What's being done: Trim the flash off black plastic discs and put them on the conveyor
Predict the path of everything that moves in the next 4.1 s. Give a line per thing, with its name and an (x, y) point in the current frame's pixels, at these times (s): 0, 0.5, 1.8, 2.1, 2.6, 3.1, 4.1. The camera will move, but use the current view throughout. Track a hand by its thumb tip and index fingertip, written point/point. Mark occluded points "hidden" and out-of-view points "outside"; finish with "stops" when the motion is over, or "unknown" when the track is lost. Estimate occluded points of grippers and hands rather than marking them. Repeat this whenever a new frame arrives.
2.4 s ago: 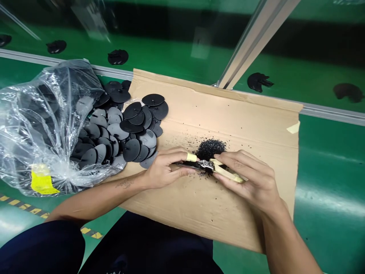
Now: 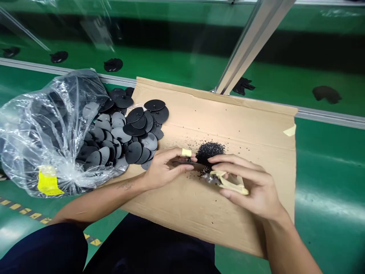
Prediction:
yellow-handled flush cutters: (225, 181) (207, 184) (218, 171) (218, 172) (219, 171) (243, 148) (278, 143)
black plastic disc assembly: (187, 161) (193, 165) (194, 171) (194, 172) (193, 172) (195, 173) (185, 160)
left hand: (194, 168)/(195, 156) (195, 169)/(199, 160) (191, 173)/(194, 164) (192, 174)/(197, 164) (193, 175)/(204, 157) (189, 171)/(201, 161) (189, 160)/(181, 163)
right hand: (215, 182)/(210, 168) (203, 185)/(198, 171) (214, 170)/(214, 159) (213, 170)/(213, 160) (214, 172)/(213, 160) (233, 150)/(242, 135) (249, 148)/(249, 135)

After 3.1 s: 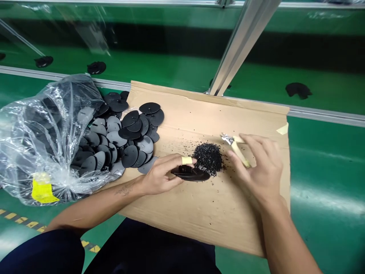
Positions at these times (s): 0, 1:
yellow-handled flush cutters: (237, 147) (270, 141)
black plastic disc assembly: (190, 174) (180, 162)
left hand: (184, 172)/(196, 162) (184, 161)/(177, 165)
right hand: (227, 150)/(235, 135) (243, 147)/(243, 134)

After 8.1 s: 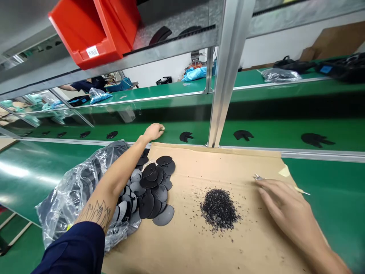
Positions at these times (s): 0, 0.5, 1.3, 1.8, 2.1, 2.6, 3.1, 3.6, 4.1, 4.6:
black plastic disc assembly: (161, 129) (133, 152) stops
notched black plastic piece: (186, 137) (188, 131) (223, 208) (220, 207) (214, 224) (210, 224) (212, 226) (214, 227) (213, 224) (207, 228)
black plastic disc: hidden hidden (163, 163) (166, 154) (212, 222) (206, 220) (208, 223) (210, 224) (209, 222) (203, 227)
left hand: (165, 133)/(164, 130) (196, 135)/(195, 131) (164, 162)/(167, 158) (165, 156)/(170, 154) (203, 212)/(206, 204) (201, 211)/(199, 206) (202, 213)/(199, 209) (204, 216)/(199, 212) (204, 216)/(206, 211) (207, 232)/(207, 220)
right hand: (261, 188)/(254, 184) (262, 189)/(255, 183) (221, 206)/(220, 197) (221, 216)/(221, 203) (214, 228)/(212, 216) (206, 224)/(210, 221) (206, 222)/(212, 221) (206, 221)/(212, 222) (209, 220)/(215, 223) (210, 229)/(203, 225)

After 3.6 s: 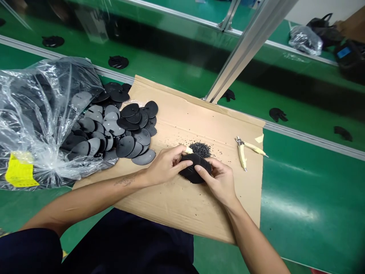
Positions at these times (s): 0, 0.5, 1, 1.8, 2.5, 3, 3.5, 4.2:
yellow-handled flush cutters: (246, 149) (246, 149) (246, 149) (246, 149) (246, 149) (246, 149) (246, 150) (213, 168)
notched black plastic piece: (196, 170) (196, 168) (192, 170) (193, 174) (194, 176) (195, 172) (185, 157) (188, 165)
black plastic disc: (196, 167) (196, 165) (191, 168) (193, 173) (194, 175) (194, 172) (185, 156) (187, 164)
left hand: (192, 161)/(187, 157) (195, 161)/(194, 157) (196, 173)/(197, 164) (194, 175)/(199, 170) (194, 177)/(201, 170) (196, 174)/(201, 165) (190, 159)/(191, 154) (194, 169)/(194, 160)
right hand: (194, 165)/(197, 166) (197, 165)/(200, 167) (196, 171)/(191, 167) (196, 173)/(189, 167) (196, 175)/(190, 168) (197, 172)/(192, 165) (236, 151)/(247, 144) (204, 172)/(200, 156)

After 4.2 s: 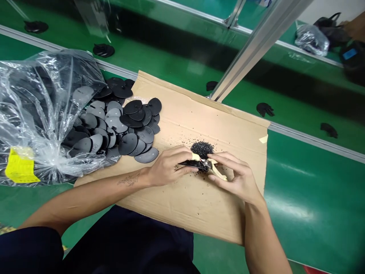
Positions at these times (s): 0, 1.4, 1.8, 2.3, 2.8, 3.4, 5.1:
yellow-handled flush cutters: (216, 168) (220, 169) (223, 178) (223, 181) (221, 168) (220, 169) (243, 150)
notched black plastic piece: (192, 164) (196, 167) (199, 162) (198, 164) (200, 166) (200, 168) hidden
black plastic disc: (192, 164) (196, 167) (199, 161) (198, 163) (200, 166) (200, 168) hidden
left hand: (199, 169)/(199, 160) (199, 168)/(202, 161) (196, 160)/(196, 152) (193, 161)/(198, 158) (190, 159)/(200, 159) (192, 161)/(202, 160) unknown
right hand: (208, 172)/(205, 156) (213, 170)/(208, 159) (213, 179)/(207, 168) (214, 182)/(209, 167) (215, 169)/(213, 155) (214, 170)/(212, 159) (244, 150)/(241, 144)

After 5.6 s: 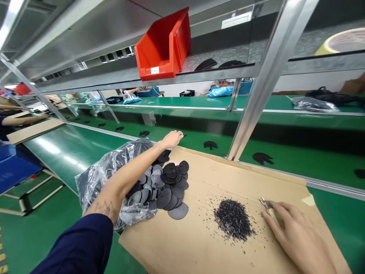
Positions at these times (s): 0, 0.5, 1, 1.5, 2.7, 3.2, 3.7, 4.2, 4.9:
notched black plastic piece: (183, 136) (187, 139) (177, 148) stops
black plastic disc: (183, 136) (187, 139) (177, 148) stops
notched black plastic piece: (210, 145) (210, 145) (206, 146) (232, 232) (235, 236) (221, 238) (217, 235) (219, 238) (220, 243)
black plastic disc: hidden hidden hidden hidden (235, 232) (221, 235) (217, 232) (218, 235) (219, 241)
left hand: (187, 138)/(186, 135) (191, 142)/(190, 138) (209, 145)/(210, 146) (208, 197)/(209, 197) (228, 240)/(242, 244) (217, 225)/(216, 223) (215, 225)/(217, 215) (217, 229)/(220, 221) (223, 244)/(224, 232)
right hand: (263, 210)/(264, 203) (265, 210)/(265, 203) (265, 210)/(264, 200) (238, 229)/(231, 227) (232, 241)/(227, 238) (224, 233)/(228, 239) (219, 237)/(222, 237) (219, 236)/(226, 245) (226, 244)/(218, 235)

